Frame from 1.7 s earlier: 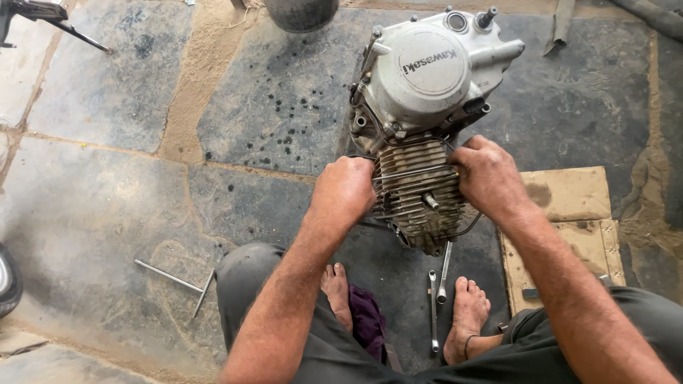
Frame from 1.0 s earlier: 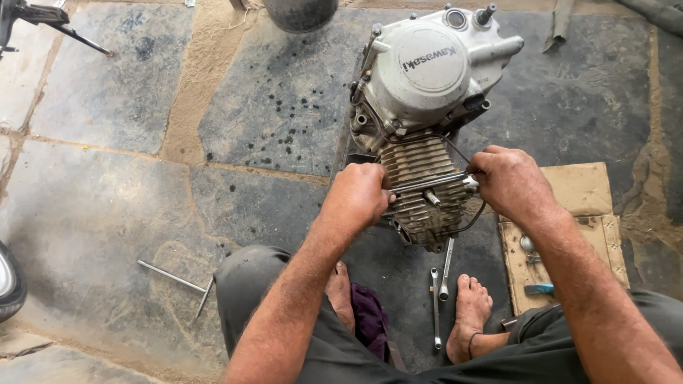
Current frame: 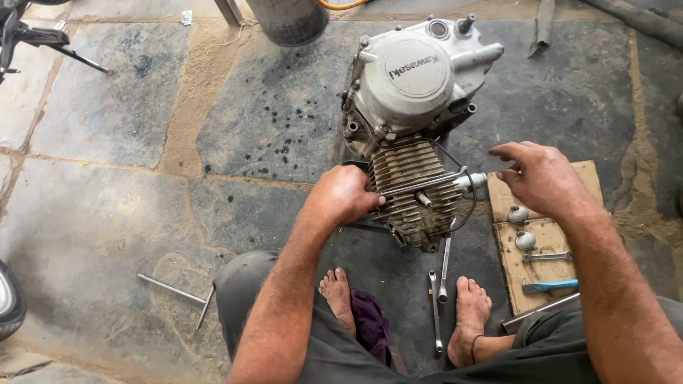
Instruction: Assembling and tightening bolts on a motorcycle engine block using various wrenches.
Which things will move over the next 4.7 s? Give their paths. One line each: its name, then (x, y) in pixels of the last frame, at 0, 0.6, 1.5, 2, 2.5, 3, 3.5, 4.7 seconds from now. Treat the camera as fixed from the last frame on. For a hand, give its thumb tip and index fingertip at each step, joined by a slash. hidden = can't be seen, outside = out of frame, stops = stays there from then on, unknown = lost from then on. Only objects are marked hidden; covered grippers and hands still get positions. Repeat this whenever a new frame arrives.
long silver ring spanner: (418, 185) (415, 208) (531, 190) (563, 174) (501, 217) (502, 199) (472, 246) (469, 246)
left hand: (384, 203)/(366, 200) (389, 213)/(378, 210) (439, 217)/(435, 168) (426, 245)/(443, 185) (427, 244)/(441, 187) (423, 244)/(441, 188) (414, 240)/(447, 189) (428, 252)/(441, 189)
right hand: (501, 174)/(494, 153) (494, 190)/(486, 163) (525, 190)/(517, 192) (551, 171)/(543, 165) (504, 196)/(492, 189) (505, 197)/(491, 198) (467, 230)/(466, 238) (458, 213)/(449, 226)

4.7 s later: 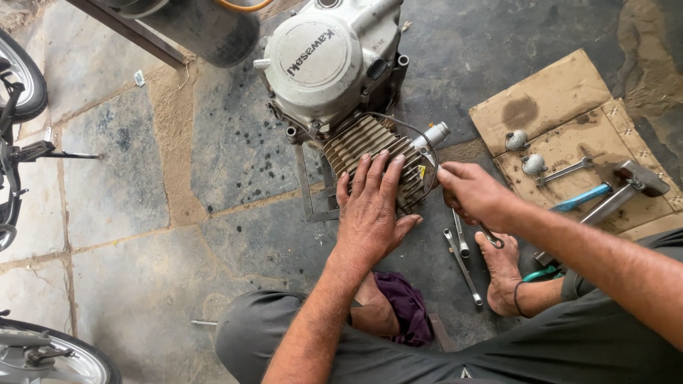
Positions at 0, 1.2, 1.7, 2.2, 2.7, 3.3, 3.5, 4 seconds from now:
long silver ring spanner: (462, 202) (467, 195) (468, 198) (471, 184) (439, 210) (484, 174) (483, 175) (486, 202)
left hand: (417, 224)/(399, 160) (418, 219)/(401, 160) (417, 218)/(401, 159) (417, 218)/(400, 160) (417, 220)/(400, 160) (424, 223)/(400, 161) (430, 218)/(399, 160) (421, 170)/(414, 150)
right hand: (438, 171)/(435, 188) (450, 171)/(448, 189) (448, 170)/(440, 179) (455, 167)/(452, 176) (436, 181)/(427, 185) (461, 169)/(468, 174) (466, 177)/(473, 185) (504, 198)/(505, 201)

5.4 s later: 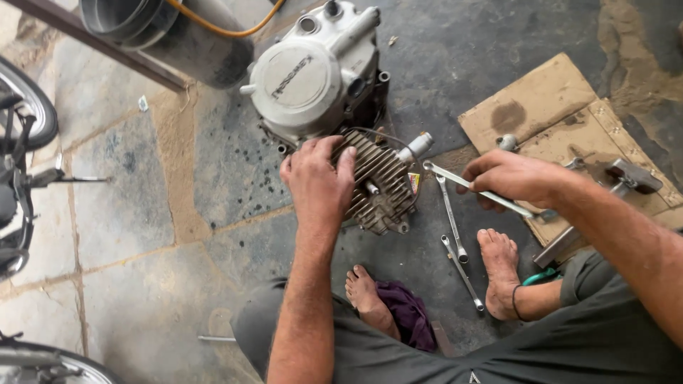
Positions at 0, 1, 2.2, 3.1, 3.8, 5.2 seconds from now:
long silver ring spanner: (480, 191) (452, 165) (459, 180) (439, 202) (466, 180) (458, 166)
left hand: (352, 150)/(341, 140) (363, 176)/(345, 155) stops
right hand: (470, 183)/(461, 191) (446, 163)/(448, 173) (452, 172)/(459, 190) (431, 192)/(427, 202) (449, 170)/(456, 190) (444, 160)/(452, 176)

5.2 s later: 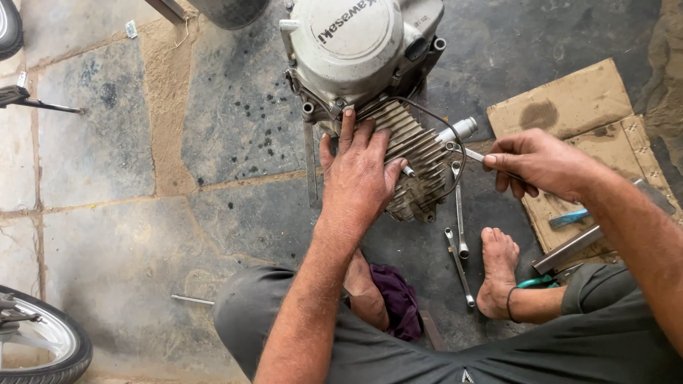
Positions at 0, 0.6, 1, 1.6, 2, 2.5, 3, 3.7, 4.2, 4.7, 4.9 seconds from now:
long silver ring spanner: (497, 165) (499, 194) (490, 210) (502, 168) (493, 178) (493, 186) (476, 205) (484, 186) (507, 223) (512, 216) (512, 216)
left hand: (403, 165)/(386, 132) (403, 167)/(385, 134) (404, 167)/(385, 133) (405, 167)/(387, 135) (400, 161)/(387, 133) (398, 183)/(387, 132) (398, 182)/(386, 131) (403, 180)/(390, 129) (401, 186)/(390, 135) (402, 178)/(392, 132) (402, 175)/(392, 130)
right hand: (484, 157)/(487, 175) (483, 170)/(480, 191) (471, 188)/(471, 208) (487, 158)/(487, 174) (483, 164)/(476, 183) (482, 165)/(478, 184) (472, 171)/(465, 187) (484, 167)/(475, 179) (511, 230)/(519, 227) (548, 177)/(581, 161) (537, 179)/(565, 155)

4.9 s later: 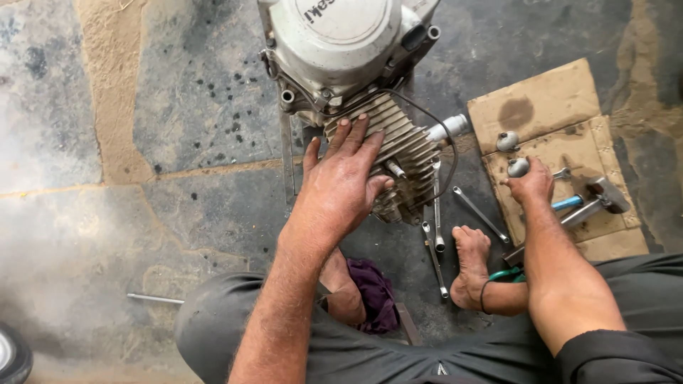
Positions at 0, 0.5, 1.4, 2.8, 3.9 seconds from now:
round silver tappet cover: (518, 167) (507, 172) (520, 195) (330, 351) (338, 289)
left hand: (390, 183)/(380, 132) (387, 184)/(378, 132) (411, 216)/(388, 167) (371, 263)/(373, 248) (347, 224)/(366, 215)
right hand: (504, 180)/(531, 157) (506, 181)/(521, 164) (510, 174)/(522, 137) (382, 267)/(373, 246) (430, 248)/(448, 208)

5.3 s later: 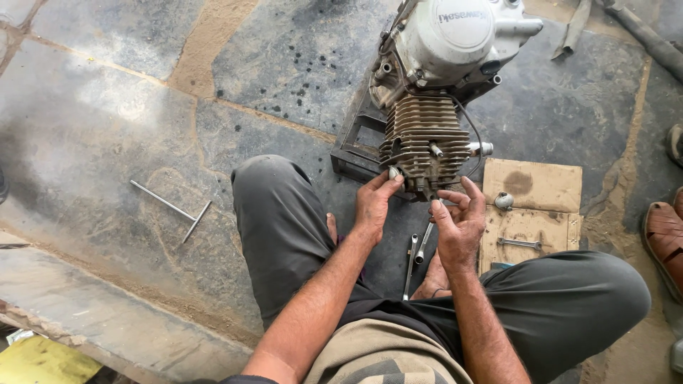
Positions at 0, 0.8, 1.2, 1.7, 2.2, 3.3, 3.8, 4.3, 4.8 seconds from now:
left hand: (400, 178)/(400, 171) (403, 179)/(399, 169) (410, 185)/(400, 169) (406, 194)/(383, 163) (408, 191)/(390, 166) (398, 182)/(391, 160) (398, 181)/(399, 167) (401, 182)/(401, 167) (406, 182)/(402, 165)
right hand: (437, 204)/(464, 180) (433, 204)/(458, 180) (426, 207)/(447, 183) (427, 206)/(448, 183) (423, 206)/(443, 182) (400, 177)/(400, 175) (398, 181)/(399, 175) (401, 179)/(401, 176) (406, 187)/(403, 174)

